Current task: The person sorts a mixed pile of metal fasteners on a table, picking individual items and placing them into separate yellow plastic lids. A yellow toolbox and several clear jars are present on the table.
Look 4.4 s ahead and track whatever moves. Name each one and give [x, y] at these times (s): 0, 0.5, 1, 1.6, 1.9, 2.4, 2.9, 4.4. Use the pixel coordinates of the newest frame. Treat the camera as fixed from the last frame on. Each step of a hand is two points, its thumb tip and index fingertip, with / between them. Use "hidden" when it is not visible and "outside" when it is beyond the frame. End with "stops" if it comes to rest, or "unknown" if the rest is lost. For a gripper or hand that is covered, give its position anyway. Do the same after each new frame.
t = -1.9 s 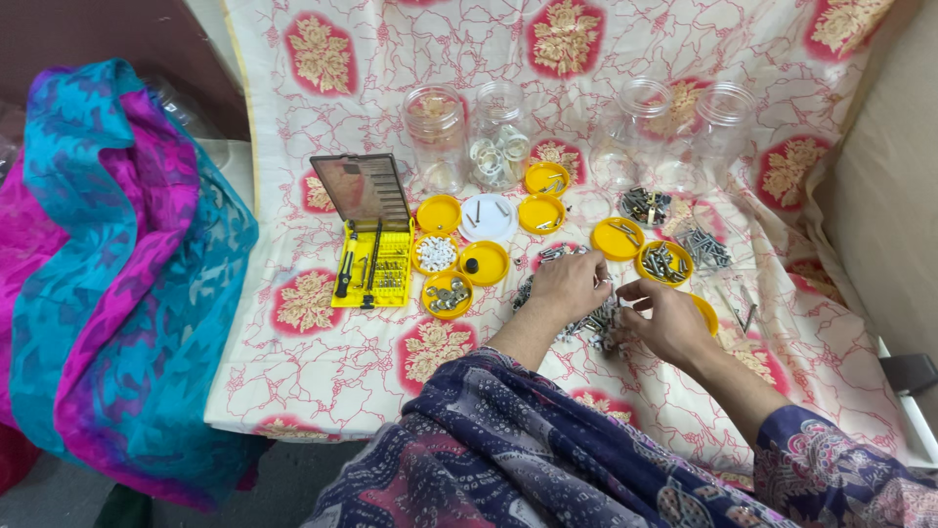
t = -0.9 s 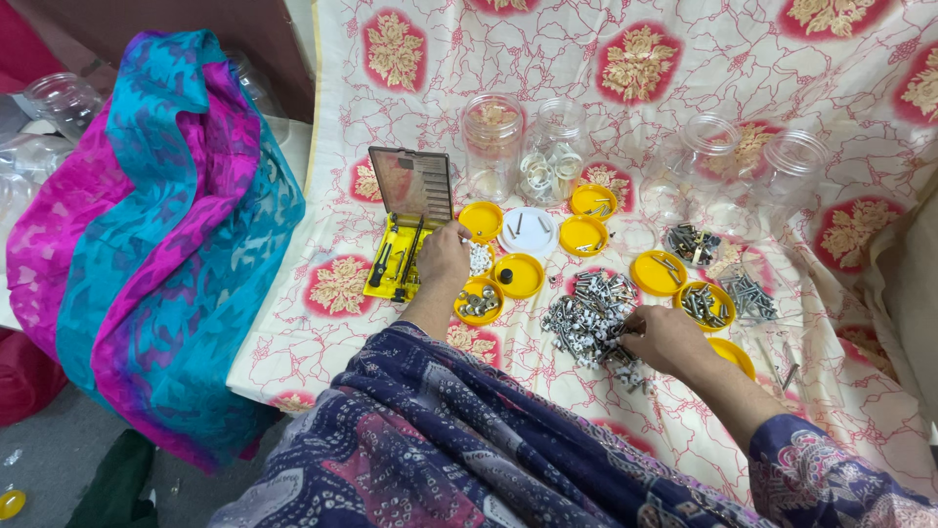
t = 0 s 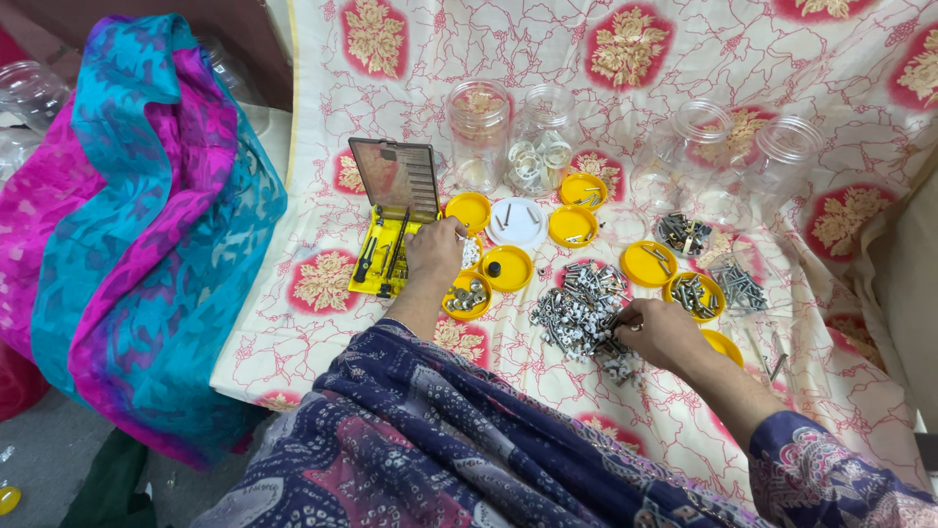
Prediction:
small white plastic clip: hidden hidden hidden [607, 257] [541, 232] [461, 235] hidden hidden
left hand: [462, 244]/[460, 231] [575, 252]/[574, 247] [606, 276]/[604, 276] [610, 264]/[601, 253] [549, 238]/[542, 231] [453, 238]/[462, 228] [509, 233]/[512, 226] [587, 273]/[582, 259]
right hand: [621, 333]/[625, 321] [617, 347]/[619, 316] [625, 346]/[622, 316] [619, 353]/[622, 321] [613, 358]/[620, 329] [617, 362]/[618, 341] [617, 359]/[619, 337] [619, 366]/[623, 320]

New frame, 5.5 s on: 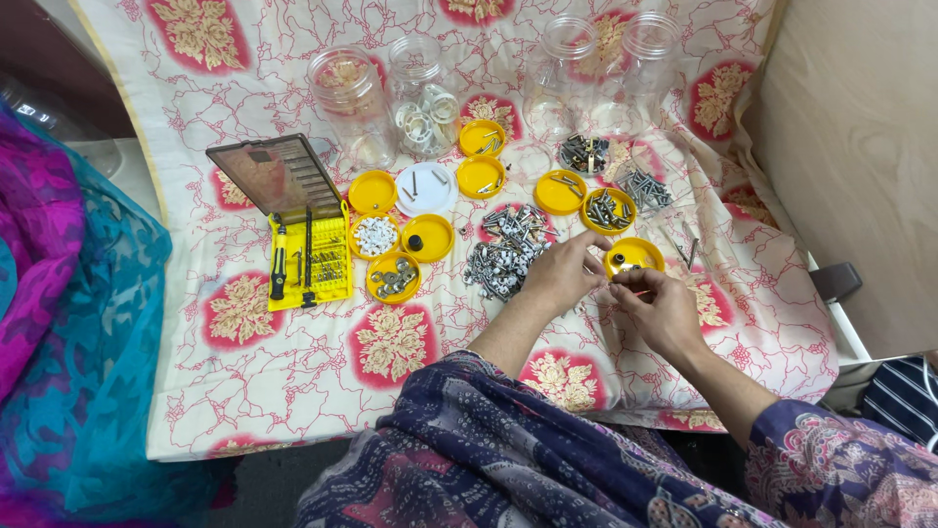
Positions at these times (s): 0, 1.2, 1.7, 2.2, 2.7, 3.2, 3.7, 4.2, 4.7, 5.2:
metal screw: hidden hidden [572, 271] [590, 260] [622, 210] hidden hidden hidden hidden hidden
thin metal screw: hidden hidden hidden hidden hidden hidden hidden hidden [598, 209] [659, 168]
left hand: [600, 278]/[601, 248] [562, 298]/[558, 283] [577, 279]/[568, 265] [586, 266]/[585, 245] [565, 243]/[562, 230] [556, 234]/[555, 231] [552, 233]/[557, 225] [556, 225]/[558, 216] [582, 230]/[579, 210] [578, 237]/[574, 218]
right hand: [615, 290]/[618, 282] [584, 318]/[587, 305] [583, 303]/[585, 290] [604, 264]/[607, 263] [631, 206]/[633, 208] [603, 226]/[602, 221] [591, 236]/[592, 227] [590, 238]/[594, 228] [609, 214]/[610, 212] [664, 167]/[666, 157]

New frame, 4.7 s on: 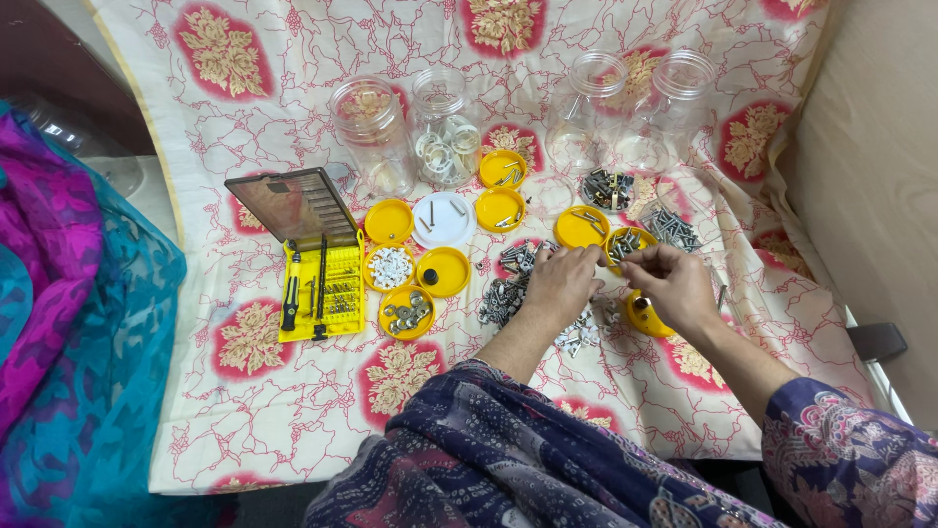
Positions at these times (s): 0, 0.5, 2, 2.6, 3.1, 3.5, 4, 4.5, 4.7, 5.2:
thin metal screw: [617, 263] [684, 223] hidden hidden hidden hidden hidden hidden hidden hidden
left hand: [600, 285]/[596, 263] [595, 291]/[591, 270] [557, 278]/[555, 270] [409, 288]/[406, 281] [547, 295]/[550, 286] [592, 331]/[589, 319] [589, 321]/[585, 319] [595, 324]/[599, 319] [595, 324]/[604, 313] [552, 305]/[546, 290]
right hand: [629, 268]/[629, 266] [689, 223]/[692, 212] [608, 339]/[590, 320] [594, 356]/[584, 342] [605, 348]/[597, 333] [610, 348]/[607, 324] [624, 355]/[606, 335] [614, 355]/[611, 344] [616, 356]/[612, 345] [600, 359]/[598, 346]

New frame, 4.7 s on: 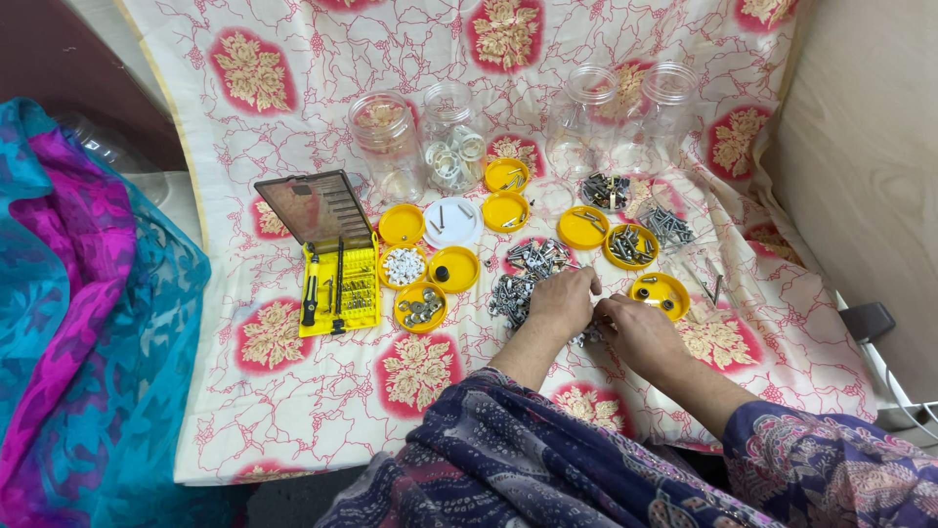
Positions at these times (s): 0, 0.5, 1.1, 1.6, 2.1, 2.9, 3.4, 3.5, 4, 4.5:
small white plastic clip: hidden [539, 268] [388, 267] hidden hidden hidden hidden hidden hidden hidden
small white plastic clip: hidden hidden hidden hidden [584, 279] [431, 237] [415, 251] [416, 251] hidden hidden
left hand: [585, 300]/[593, 290] [545, 280]/[539, 267] [388, 272]/[384, 264] [505, 257]/[503, 247] [584, 285]/[576, 282] [437, 241]/[428, 243] [419, 256]/[410, 249] [420, 258]/[410, 246] [445, 268]/[435, 246] [461, 256]/[456, 240]
right hand: [604, 327]/[601, 318] [589, 328]/[588, 317] [575, 319]/[575, 310] [580, 297]/[585, 285] [586, 288]/[586, 265] [589, 320]/[593, 299] [587, 319]/[597, 308] [588, 321]/[598, 308] [584, 315]/[601, 310] [582, 316]/[597, 310]

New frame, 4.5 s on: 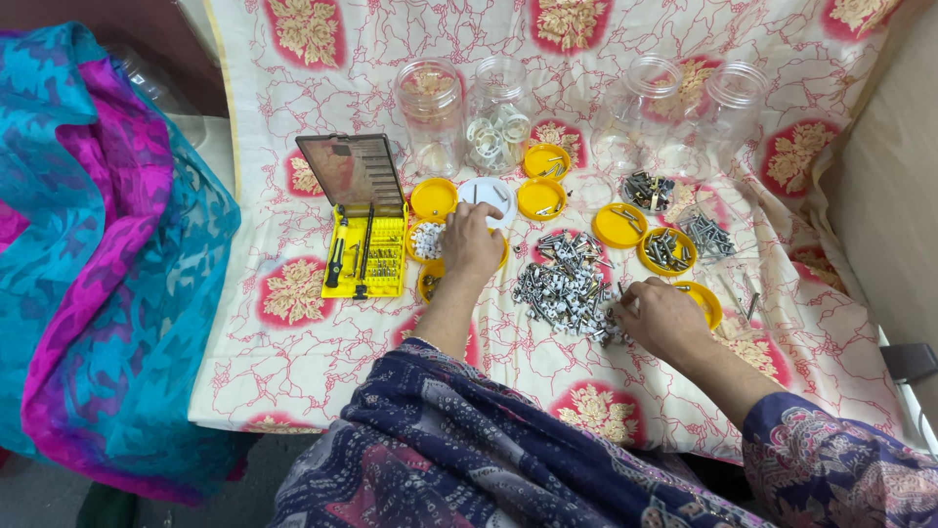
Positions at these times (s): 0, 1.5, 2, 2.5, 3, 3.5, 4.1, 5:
metal screwdriver bit: hidden hidden hidden [557, 201] [388, 236] [378, 242] [382, 244] hidden
left hand: [499, 234]/[496, 216] [580, 233]/[579, 228] [600, 240]/[582, 221] [571, 211]/[559, 206] [401, 231]/[396, 226] [382, 241]/[379, 239] [388, 250]/[386, 244] [388, 255]/[367, 231]
right hand: [615, 313]/[630, 310] [621, 276]/[617, 269] [622, 279]/[617, 270] [614, 292]/[615, 282] [596, 297]/[598, 281] [597, 303]/[598, 285] stops

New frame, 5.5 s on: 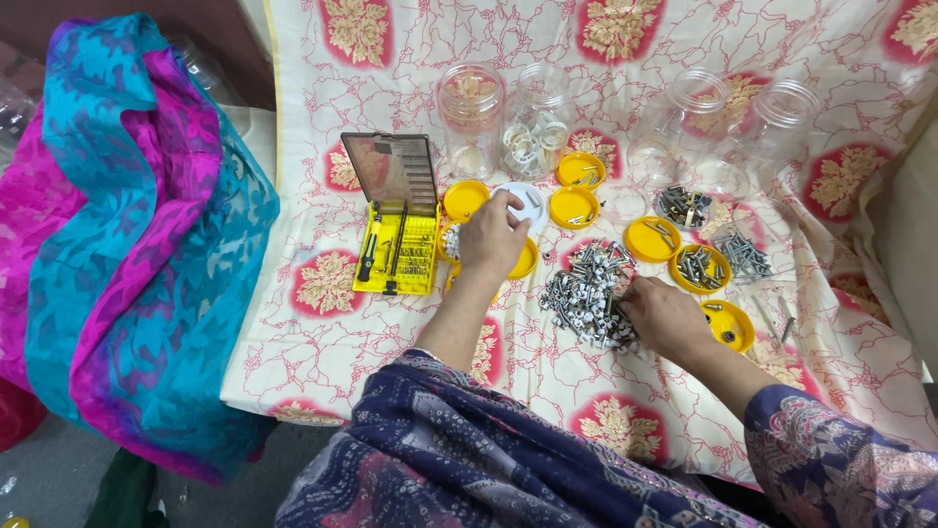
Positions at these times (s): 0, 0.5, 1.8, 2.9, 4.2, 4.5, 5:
small metal fastener: hidden [630, 266] [557, 233] [602, 154] hidden hidden hidden
small silver screw: hidden hidden hidden hidden [625, 247] [594, 212] [577, 169]
left hand: [529, 224]/[517, 208] [620, 275]/[614, 263] [552, 236]/[555, 233] [602, 157]/[604, 151] [620, 246]/[617, 244] [598, 215]/[582, 219] [578, 170]/[569, 175]
right hand: [622, 306]/[632, 297] [647, 275]/[638, 279] [643, 295]/[636, 296] [638, 289]/[644, 289] [630, 303]/[638, 287] [624, 317]/[627, 295] [635, 279]/[641, 273]

